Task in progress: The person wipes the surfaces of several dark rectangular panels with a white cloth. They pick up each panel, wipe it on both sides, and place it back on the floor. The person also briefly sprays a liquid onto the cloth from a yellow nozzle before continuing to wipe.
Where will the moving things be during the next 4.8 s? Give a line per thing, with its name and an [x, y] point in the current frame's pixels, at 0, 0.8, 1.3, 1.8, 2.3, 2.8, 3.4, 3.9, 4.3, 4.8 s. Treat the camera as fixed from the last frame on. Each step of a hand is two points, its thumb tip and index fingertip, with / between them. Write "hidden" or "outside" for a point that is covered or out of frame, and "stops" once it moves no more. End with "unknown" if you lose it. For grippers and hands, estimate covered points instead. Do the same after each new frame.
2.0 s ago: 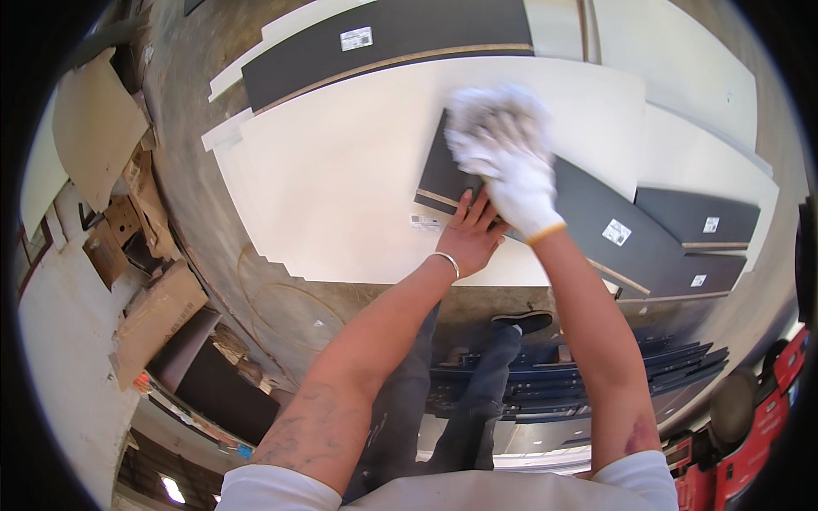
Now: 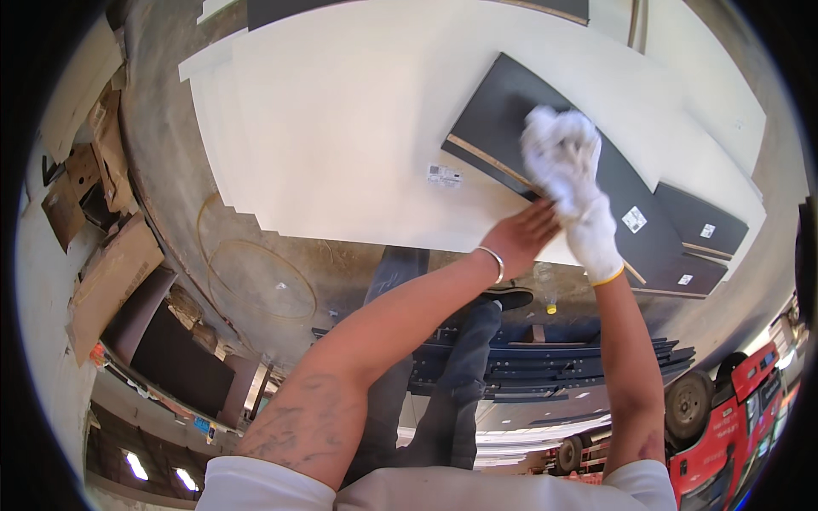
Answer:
white cloth: [560, 147] [382, 101] [554, 221] [532, 200] [609, 254] [628, 270] [633, 265] [625, 256] [632, 263] [636, 309]
left hand: [535, 240]/[547, 218] [537, 249]/[563, 221] [529, 125]/[564, 75] [530, 125]/[569, 76] [516, 107]/[559, 63] [504, 91]/[550, 46] [495, 78]/[547, 36] [501, 85]/[574, 66] [508, 92]/[575, 73] [526, 116]/[595, 98]
right hand: [539, 195]/[532, 167] [385, 154]/[377, 121] [514, 230]/[525, 208] [500, 211]/[508, 183] [575, 248]/[587, 232] [605, 258]/[621, 248] [611, 254]/[628, 248] [615, 251]/[631, 247] [619, 255]/[635, 255] [632, 303]/[635, 302]

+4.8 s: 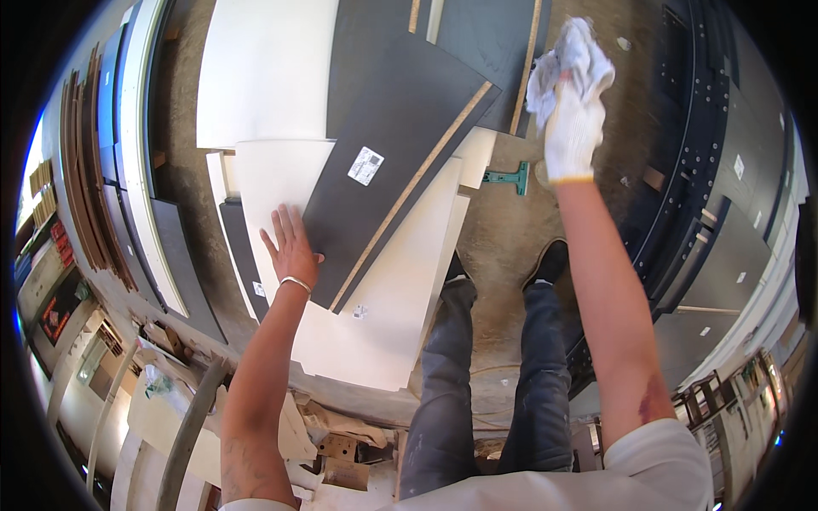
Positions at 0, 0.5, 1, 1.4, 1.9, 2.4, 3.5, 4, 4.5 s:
white cloth: [570, 69] [522, 82] [557, 249] [559, 299] [539, 277] [491, 80] [475, 56] [323, 183] [331, 286]
dark grey panel with groove: [381, 176] [379, 167] [424, 217] [416, 224] [393, 166] [400, 167] [374, 204] [388, 178] [386, 171]
left hand: [325, 249]/[296, 202] [404, 237]/[355, 187] [443, 255]/[408, 226] [414, 273]/[397, 239] [323, 157]/[313, 146] [339, 189]/[307, 171] [377, 217]/[335, 201] [403, 236]/[377, 214] [386, 233]/[372, 213]
right hand: [553, 85]/[561, 68] [515, 107]/[518, 89] [569, 251]/[563, 238] [569, 298]/[563, 289] [552, 283]/[555, 260] [448, 111]/[457, 80] [491, 84]/[477, 65] [333, 204]/[310, 193] [324, 279]/[308, 279]

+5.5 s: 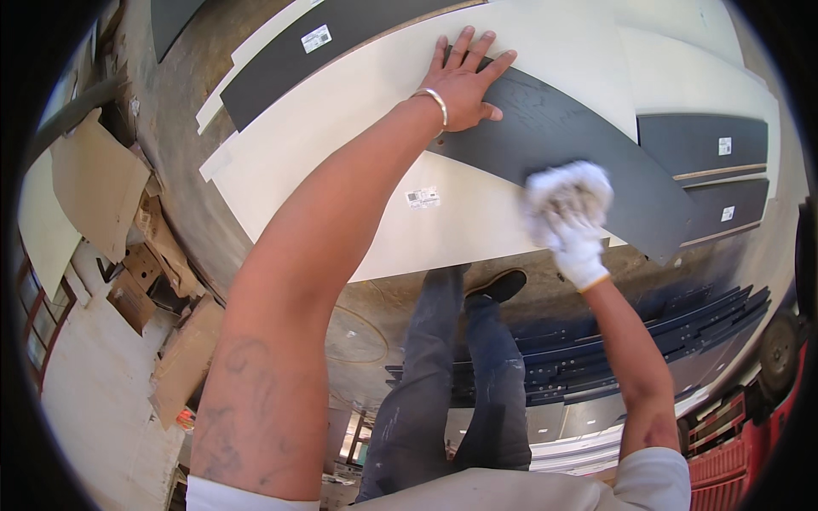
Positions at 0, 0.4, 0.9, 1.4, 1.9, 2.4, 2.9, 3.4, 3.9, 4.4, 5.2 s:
white cloth: [567, 199] [548, 203] [611, 236] [589, 204] [516, 175] [635, 233] [634, 232] [633, 231] [540, 181] [500, 176] [684, 197]
left hand: [496, 106]/[513, 55] [480, 108]/[498, 58] [448, 96]/[476, 48] [429, 79]/[458, 29] [434, 86]/[467, 38] [503, 188]/[534, 187] [498, 180]/[531, 185] [498, 178]/[533, 186] [487, 125]/[510, 97] [462, 107]/[485, 74] [570, 154]/[592, 117]
right hand: [549, 220]/[543, 196] [522, 220]/[513, 196] [594, 255]/[593, 233] [576, 227]/[581, 204] [513, 206]/[516, 175] [607, 236]/[627, 221] [606, 235]/[628, 221] [606, 233]/[627, 219] [518, 206]/[529, 174] [494, 190]/[503, 163] [665, 197]/[682, 188]

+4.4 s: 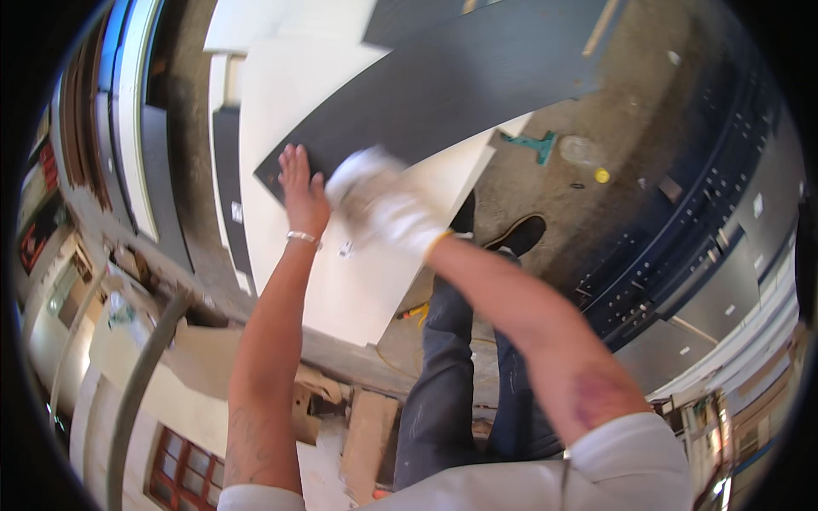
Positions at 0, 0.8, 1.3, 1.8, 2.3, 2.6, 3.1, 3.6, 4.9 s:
white cloth: [368, 192] [533, 1] [469, 248] [472, 289] [462, 309] [490, 302] [524, 284] [505, 301] [576, 226]
dark grey panel with groove: [415, 100] [415, 99] [426, 91] [429, 89] [429, 95] [435, 82] [440, 92] [426, 54] [792, 192]
left hand: [316, 176]/[301, 145] [401, 114]/[369, 79] [406, 94]/[375, 47] [432, 157]/[396, 80] [459, 125]/[437, 65] [460, 121]/[433, 59] [456, 129]/[437, 70] [379, 111]/[367, 74] unknown
right hand: [375, 204]/[361, 183] [514, 29]/outside [479, 256]/[486, 248] [469, 317]/[461, 310] [464, 331]/[457, 322] [486, 327]/[479, 322] [525, 311]/[512, 305] [506, 322]/[494, 314] [583, 245]/[555, 238]

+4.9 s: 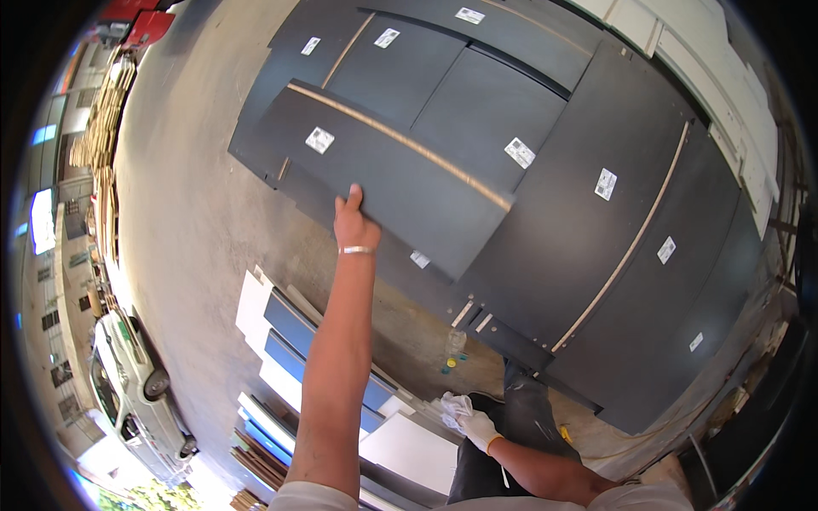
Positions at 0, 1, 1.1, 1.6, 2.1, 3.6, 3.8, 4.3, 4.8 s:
white cloth: [455, 409] [441, 392] [439, 394] [452, 402] [472, 410] [522, 428] [509, 428] [500, 433] [426, 434]
dark grey panel with groove: [377, 179] [453, 75] [453, 73] [457, 73] [489, 82] hidden hidden hidden hidden
dark grey panel with groove: [288, 358] [288, 358] [288, 358] [288, 358] [288, 358] [321, 413] [318, 414] [377, 439] [401, 453]
left hand: [354, 186]/[351, 181] [478, 128]/[450, 94] [477, 129]/[452, 96] [482, 124]/[466, 92] [515, 179]/[511, 148] [387, 399]/[358, 404] [383, 404]/[354, 403] [449, 457]/[420, 454] [424, 442]/[411, 449]
right hand: [459, 416]/[460, 418] [441, 406]/[434, 391] [443, 410]/[437, 399] [455, 408]/[450, 403] [472, 413]/[470, 416] [517, 424]/[520, 417] [507, 426]/[509, 425] [499, 434]/[501, 428] [420, 438]/[421, 420]

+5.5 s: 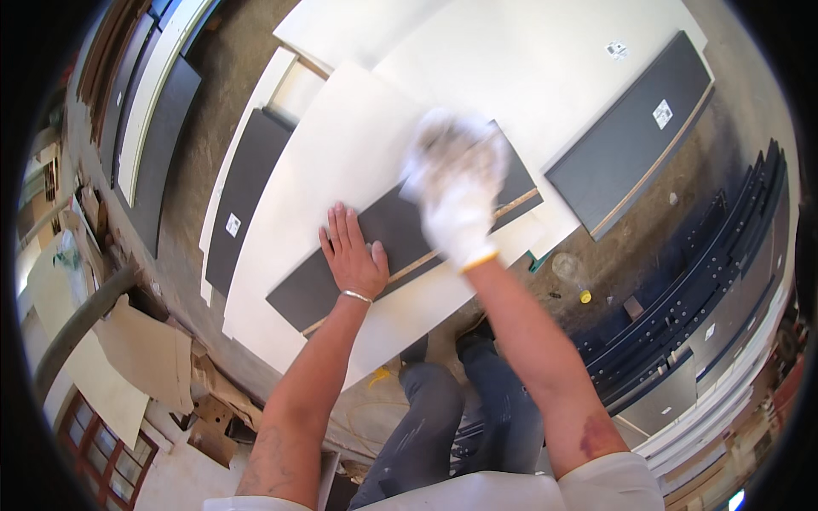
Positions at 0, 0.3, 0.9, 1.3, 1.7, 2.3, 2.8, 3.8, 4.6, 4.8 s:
white cloth: [455, 156] [473, 125] [521, 143] [481, 127] [393, 174] [300, 337] [659, 319] [574, 317] [577, 308] [584, 313]
dark grey panel with groove: [403, 236] [403, 236] [384, 244] [353, 277] [350, 270] [344, 277] [373, 257] [569, 334] stops
clear plastic bottle with yellow cap: [571, 273] [571, 273] [571, 273] [571, 273] [571, 273] [571, 273] [571, 273] [570, 261] [618, 289] [592, 273]
left hand: [374, 245]/[348, 210] [376, 243]/[349, 208] [382, 227]/[351, 197] [380, 280]/[361, 252] [385, 294]/[379, 271] [395, 292]/[378, 269] [396, 247]/[399, 220] [557, 261]/[577, 236] [606, 293]/[610, 292] [583, 266]/[593, 266]
right hand: [440, 168]/[447, 135] [445, 160]/[450, 134] [485, 161]/[494, 134] [455, 156]/[453, 135] [403, 205]/[396, 193] [316, 344]/[308, 338] [655, 364]/[672, 319] [570, 333]/[580, 317] [586, 322]/[587, 301] [591, 330]/[594, 309]

